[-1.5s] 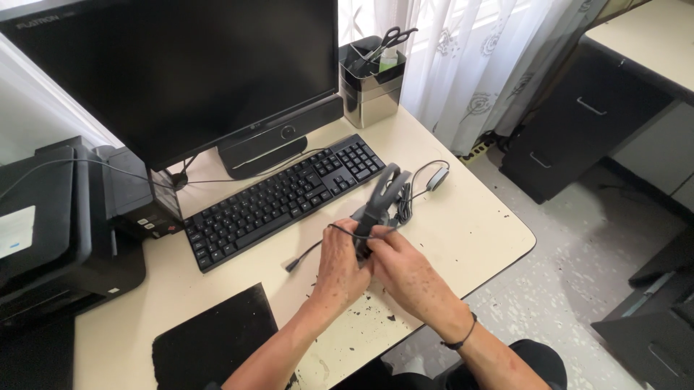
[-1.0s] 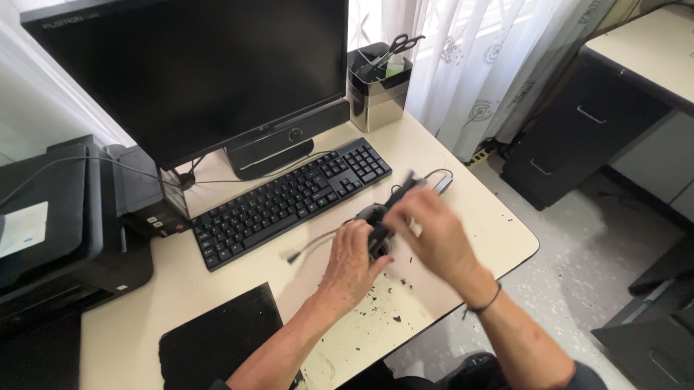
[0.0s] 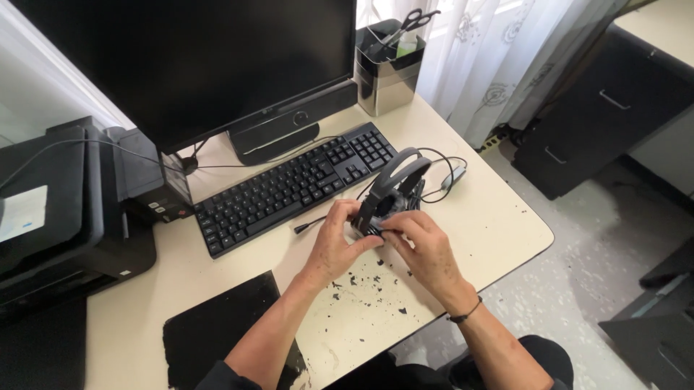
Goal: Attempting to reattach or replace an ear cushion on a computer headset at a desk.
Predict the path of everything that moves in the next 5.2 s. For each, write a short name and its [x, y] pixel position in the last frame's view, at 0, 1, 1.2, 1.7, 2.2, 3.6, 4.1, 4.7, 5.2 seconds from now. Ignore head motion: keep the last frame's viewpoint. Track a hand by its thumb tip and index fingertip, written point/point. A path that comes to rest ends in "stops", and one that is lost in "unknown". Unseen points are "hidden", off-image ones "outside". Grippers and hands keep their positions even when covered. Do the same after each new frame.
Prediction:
black and gray wired headset with microphone: [389, 197] [388, 194] [386, 191] [381, 187] [367, 188] [386, 184] [383, 179] [380, 180] [371, 194]
left hand: [386, 243]/[363, 215] [385, 243]/[365, 212] [385, 246]/[367, 215] [380, 237]/[368, 212] [379, 233]/[363, 213] [369, 227]/[366, 210] [372, 215]/[365, 200] [370, 211]/[364, 200] [383, 219]/[374, 198]
right hand: [384, 233]/[380, 223] [380, 221]/[382, 221] [380, 223]/[379, 223] [375, 221]/[374, 222] [377, 223]/[373, 222] [381, 221]/[379, 219] [376, 219]/[374, 216] [383, 222]/[376, 211] [386, 228]/[387, 204]

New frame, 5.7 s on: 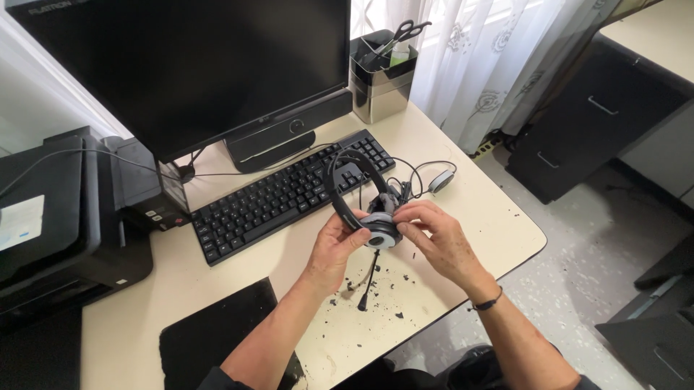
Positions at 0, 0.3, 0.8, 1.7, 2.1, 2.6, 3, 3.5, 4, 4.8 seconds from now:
left hand: [372, 229]/[367, 212] [371, 233]/[367, 215] [372, 237]/[366, 220] [380, 238]/[371, 219] [382, 241]/[376, 224] [383, 242]/[374, 221] [382, 243]/[369, 213] [376, 235]/[371, 216] [376, 239]/[372, 219] [378, 255]/[373, 238]
right hand: [398, 225]/[393, 217] [393, 224]/[389, 220] [391, 227]/[389, 222] [401, 230]/[398, 232] [401, 232]/[399, 229] [385, 227]/[389, 230] [383, 226]/[390, 224] [388, 246]/[388, 246] [398, 238]/[393, 216] [383, 243]/[378, 225]

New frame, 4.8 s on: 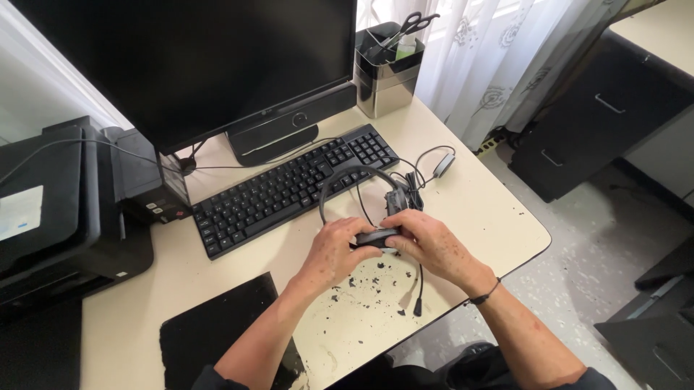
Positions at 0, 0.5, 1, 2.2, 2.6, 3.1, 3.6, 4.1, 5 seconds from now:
right hand: [386, 240]/[382, 222] [391, 236]/[388, 230] [395, 231]/[386, 232] [394, 244]/[397, 244] [396, 244]/[396, 238] [384, 235]/[385, 236] [386, 236]/[384, 233] [403, 249]/[396, 211] [399, 236]/[408, 236]

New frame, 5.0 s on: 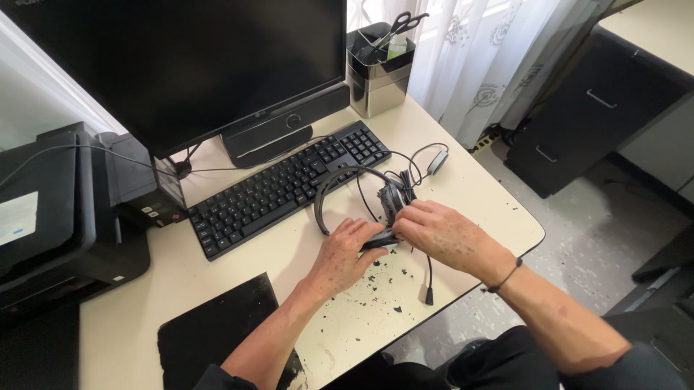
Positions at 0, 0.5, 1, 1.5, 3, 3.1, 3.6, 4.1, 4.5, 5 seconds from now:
black and gray wired headset with microphone: [365, 208] [363, 209] [367, 210] [366, 211] [361, 208] [358, 204] [385, 211] [380, 213] [377, 211] [373, 210]
left hand: [386, 249]/[383, 232] [386, 251]/[380, 229] [390, 248]/[382, 232] [388, 245]/[396, 223] [388, 241]/[389, 217] [386, 241]/[388, 221] [391, 256]/[385, 236] [392, 260]/[383, 222] [401, 254]/[390, 229] [398, 243]/[390, 222]
right hand: [394, 232]/[403, 232] [390, 234]/[401, 230] [399, 236]/[405, 238] [408, 239]/[412, 228] [412, 234]/[406, 232] [409, 250]/[405, 243] [407, 246]/[406, 227] [403, 236]/[400, 236] [409, 233]/[407, 238] [411, 229]/[407, 231]

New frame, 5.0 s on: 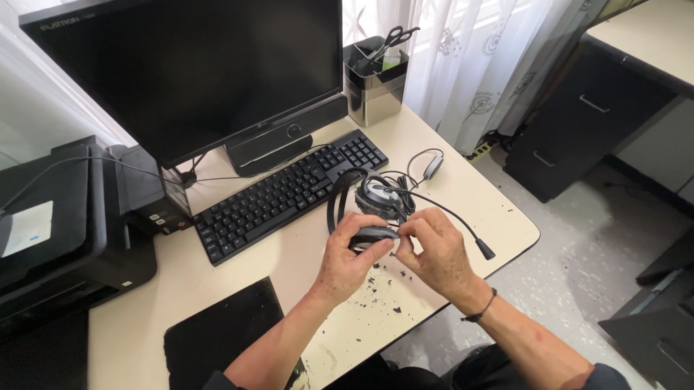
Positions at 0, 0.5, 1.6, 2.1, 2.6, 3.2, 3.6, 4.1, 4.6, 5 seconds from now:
black and gray wired headset with microphone: [369, 212] [359, 208] [350, 208] [351, 204] [347, 207] [341, 209] [340, 210] [358, 211] [358, 209] [352, 204]
left hand: [394, 243]/[385, 223] [382, 231]/[379, 212] [384, 233]/[380, 215] [377, 226]/[371, 207] [379, 229]/[374, 207] [380, 230]/[375, 207] [379, 232]/[376, 213] [367, 221]/[362, 206] [363, 224]/[352, 207] [359, 223]/[347, 212]
right hand: [406, 230]/[402, 232] [393, 230]/[393, 221] [399, 224]/[394, 228] [389, 223]/[395, 209] [393, 220]/[388, 212] [387, 222]/[393, 224] [386, 226]/[388, 236] [387, 227]/[392, 207] [381, 225]/[382, 215] [382, 217]/[377, 205]

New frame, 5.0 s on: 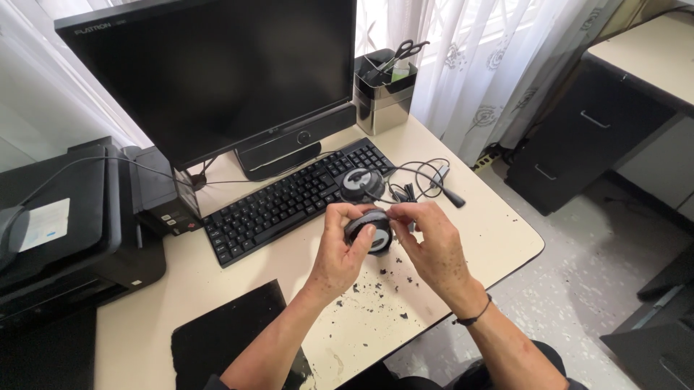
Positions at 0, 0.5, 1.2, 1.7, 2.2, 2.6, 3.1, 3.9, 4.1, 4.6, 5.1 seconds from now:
black and gray wired headset with microphone: [365, 209] [361, 212] [357, 209] [363, 211] [365, 213] [364, 211] [361, 214] [406, 230] [406, 226] [401, 224] [397, 221]
left hand: [372, 228]/[360, 216] [378, 231]/[364, 220] [376, 227]/[362, 215] [380, 233]/[366, 222] [384, 238]/[374, 223] [385, 237]/[373, 225] [364, 222]/[370, 212] [390, 260]/[390, 245] [390, 259]/[383, 245] [391, 256]/[388, 235] [389, 255]/[382, 236]
right hand: [394, 222]/[390, 211] [396, 218]/[387, 210] [404, 223]/[403, 209] [400, 224]/[391, 220] [401, 227]/[397, 226] [399, 232]/[399, 236] [381, 250]/[395, 219] [404, 242]/[398, 224] [404, 242]/[392, 223] [400, 231]/[390, 220] [390, 236]/[387, 233]

